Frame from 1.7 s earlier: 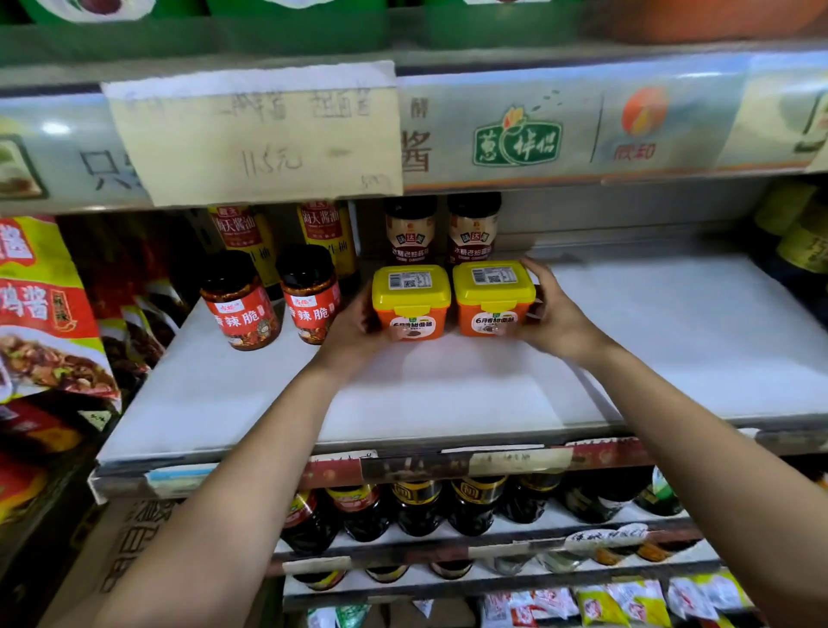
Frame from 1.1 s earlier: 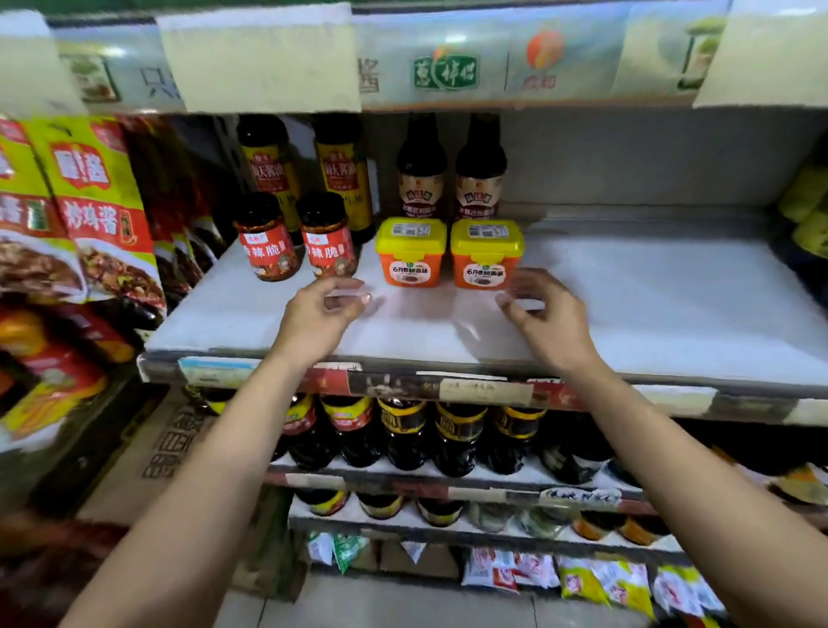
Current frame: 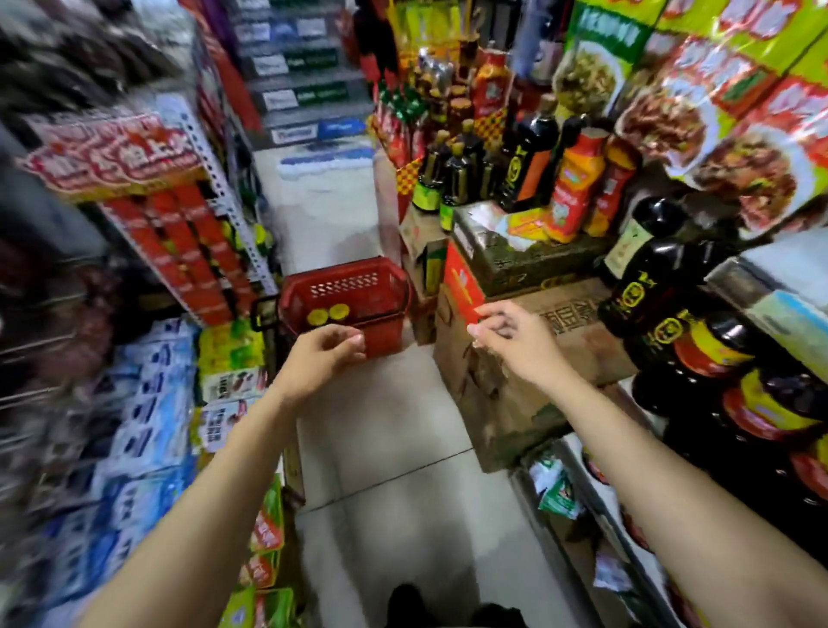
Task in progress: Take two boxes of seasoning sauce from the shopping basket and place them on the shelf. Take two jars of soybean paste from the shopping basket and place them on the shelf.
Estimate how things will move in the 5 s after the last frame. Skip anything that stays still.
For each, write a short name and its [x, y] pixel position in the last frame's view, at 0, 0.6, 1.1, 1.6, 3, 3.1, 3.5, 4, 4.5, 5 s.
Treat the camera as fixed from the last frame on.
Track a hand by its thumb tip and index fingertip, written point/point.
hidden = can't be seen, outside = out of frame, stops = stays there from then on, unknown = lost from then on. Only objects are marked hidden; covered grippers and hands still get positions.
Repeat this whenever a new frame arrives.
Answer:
yellow-lidded soybean paste jar: hidden [321, 330] [321, 330] [321, 330] [325, 335] [325, 337] [324, 328] [322, 287] [300, 223] [294, 170]
yellow-lidded soybean paste jar: [339, 312] [339, 312] [339, 312] [339, 312] [339, 312] [339, 314] [347, 309] [353, 275] [343, 214] [350, 160]
left hand: [357, 340]/[363, 339] [311, 275]/[313, 274] [291, 237]/[290, 239] [275, 227]/[276, 228] [341, 333]/[315, 334] [337, 336]/[317, 334] [333, 330]/[316, 325] [331, 292]/[312, 285] [310, 231]/[291, 221] [304, 181]/[285, 164]
right hand: [470, 331]/[474, 316] [401, 256]/[403, 248] [365, 220]/[366, 212] [341, 220]/[345, 220] [332, 324]/[342, 307] [333, 325]/[342, 308] [343, 320]/[350, 302] [347, 287]/[357, 269] [337, 225]/[350, 207] [344, 171]/[360, 149]

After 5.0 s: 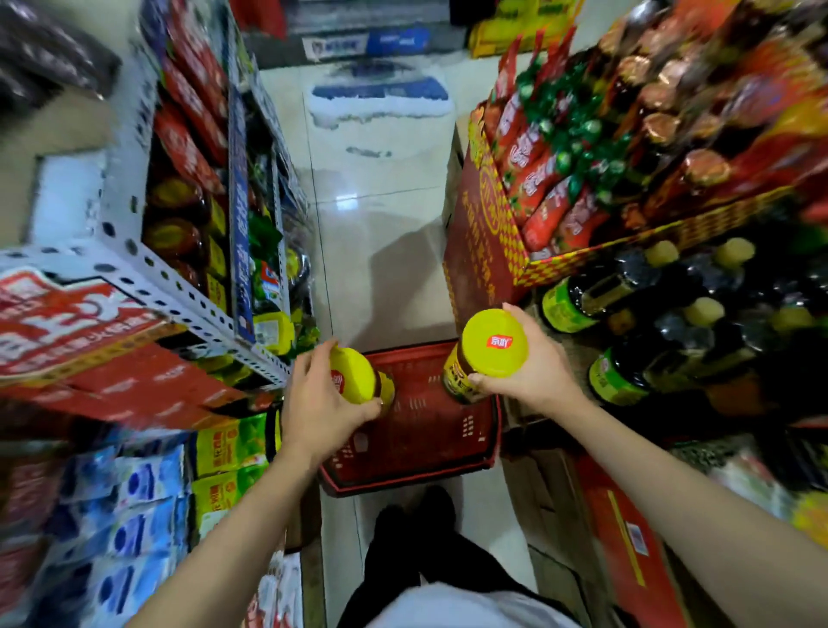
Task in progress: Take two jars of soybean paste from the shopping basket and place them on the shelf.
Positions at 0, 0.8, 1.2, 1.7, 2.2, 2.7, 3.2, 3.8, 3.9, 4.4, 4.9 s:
yellow-lidded soybean paste jar: [362, 382] [479, 422] [591, 553] outside outside hidden hidden hidden hidden hidden hidden
yellow-lidded soybean paste jar: [484, 355] [649, 504] outside outside hidden hidden hidden hidden hidden hidden hidden
left hand: [381, 403]/[339, 336] [489, 447]/[502, 351] [595, 604]/[665, 505] outside unknown
right hand: [467, 382]/[500, 304] [607, 492]/[710, 430] outside unknown

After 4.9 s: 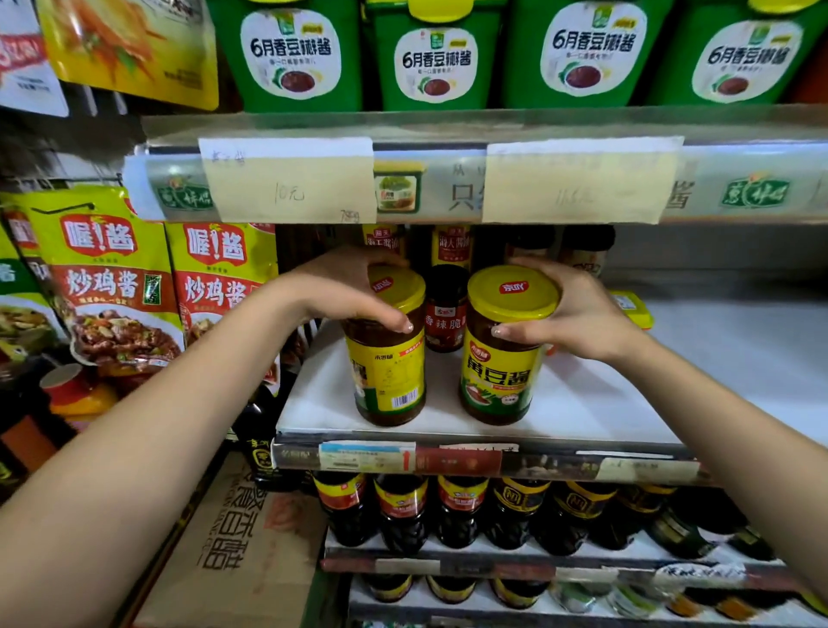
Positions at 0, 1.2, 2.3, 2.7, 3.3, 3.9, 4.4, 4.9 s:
yellow-lidded soybean paste jar: [386, 347] [380, 343] [374, 341] [367, 340] [361, 342] [362, 341] [364, 339] [370, 336]
yellow-lidded soybean paste jar: [506, 344] [504, 344] [508, 343] [507, 344] [506, 344] [495, 346] [495, 345] [483, 373]
left hand: [414, 321]/[418, 257] [409, 404]/[349, 332] [404, 409]/[347, 341] [400, 406]/[344, 343] [382, 407]/[338, 338] [384, 406]/[338, 335] [388, 405]/[337, 337] [337, 510]/[314, 481]
right hand: [490, 336]/[503, 261] [470, 400]/[526, 317] [481, 410]/[531, 323] [482, 411]/[531, 326] [481, 412]/[527, 329] [469, 415]/[519, 325] [468, 409]/[517, 320] [463, 483]/[480, 426]

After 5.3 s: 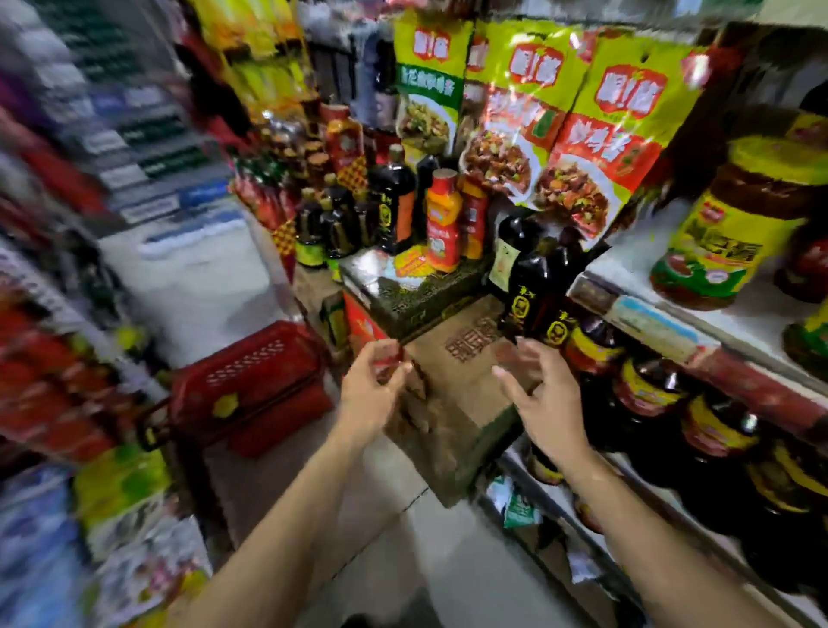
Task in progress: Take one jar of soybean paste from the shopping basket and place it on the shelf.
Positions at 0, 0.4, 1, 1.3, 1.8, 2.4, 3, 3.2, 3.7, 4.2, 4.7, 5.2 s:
yellow-lidded soybean paste jar: [225, 407] [225, 407] [225, 407] [225, 407] [225, 407] [225, 407] [225, 407] [225, 411] [228, 409] [221, 377] [199, 322] [188, 268]
left hand: [409, 363]/[400, 345] [217, 392]/[211, 382] [147, 363]/[144, 361] [141, 341]/[137, 340] [138, 351]/[135, 350] [191, 380]/[188, 378] [215, 410]/[211, 421] [215, 411]/[218, 420] [215, 406]/[221, 414] [208, 369]/[215, 377] [186, 306]/[196, 325] [171, 256]/[181, 269]
right hand: [493, 368]/[511, 340] [315, 358]/[323, 339] [250, 318]/[257, 309] [231, 298]/[235, 291] [206, 306]/[214, 302] [218, 355]/[226, 354] [231, 402]/[235, 399] [221, 403]/[227, 406] [225, 401]/[229, 403] [220, 372]/[227, 372] [194, 313]/[209, 321] [188, 262]/[195, 264]

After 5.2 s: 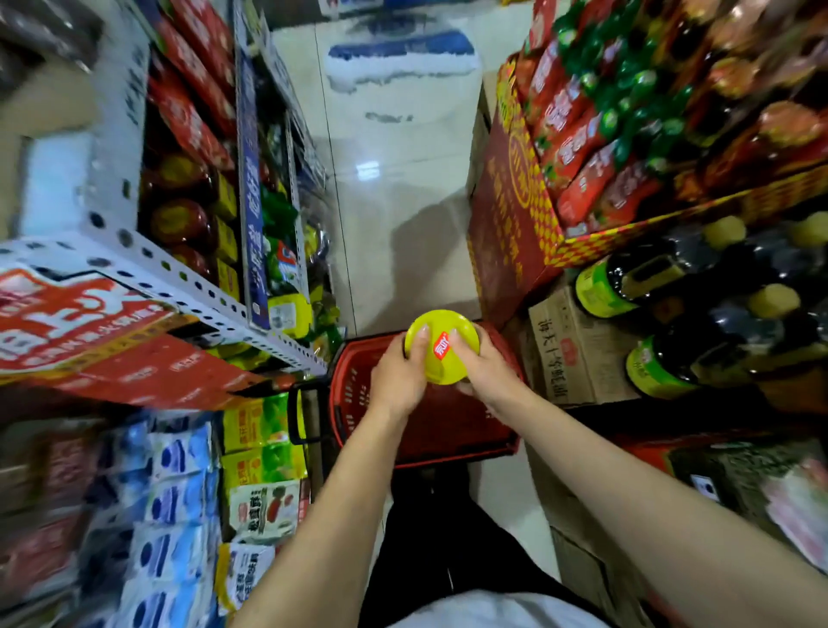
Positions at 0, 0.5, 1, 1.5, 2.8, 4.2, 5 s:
yellow-lidded soybean paste jar: [441, 347] [492, 338] [530, 403] outside hidden hidden hidden
left hand: [424, 326]/[425, 333] [474, 310]/[469, 328] [521, 364]/[508, 376] outside/[655, 606] unknown
right hand: [445, 332]/[448, 322] [492, 313]/[501, 308] [547, 375]/[547, 371] outside unknown

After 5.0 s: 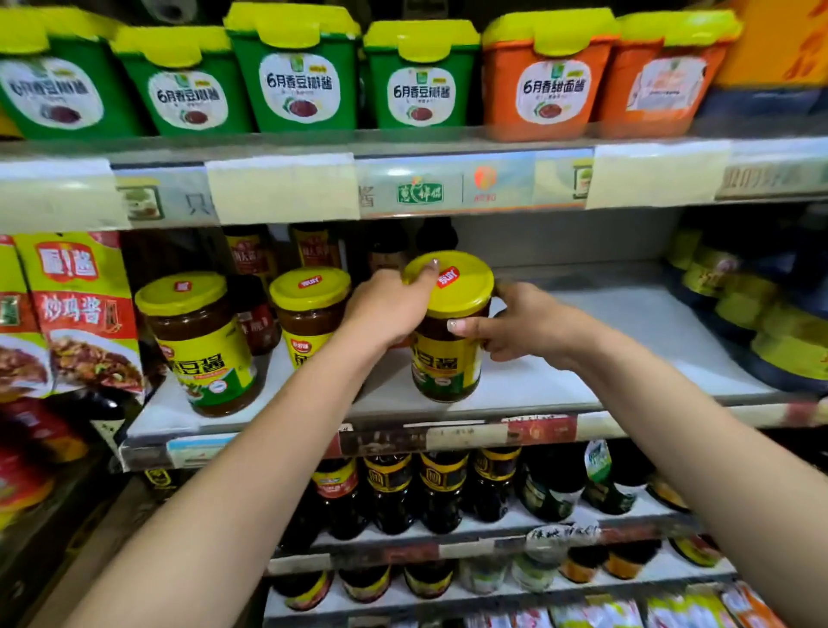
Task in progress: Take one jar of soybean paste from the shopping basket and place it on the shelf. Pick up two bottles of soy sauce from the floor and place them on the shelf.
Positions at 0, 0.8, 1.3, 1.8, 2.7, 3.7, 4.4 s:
left hand: [436, 257]/[415, 289] [438, 251]/[408, 285] [447, 391]/[419, 324] [452, 386]/[408, 335] [448, 390]/[408, 348] [640, 567]/[636, 536] outside
right hand: [445, 324]/[456, 307] [458, 310]/[458, 293] [457, 373]/[467, 324] [438, 376]/[451, 326] [436, 375]/[447, 327] [709, 589]/[741, 561] outside

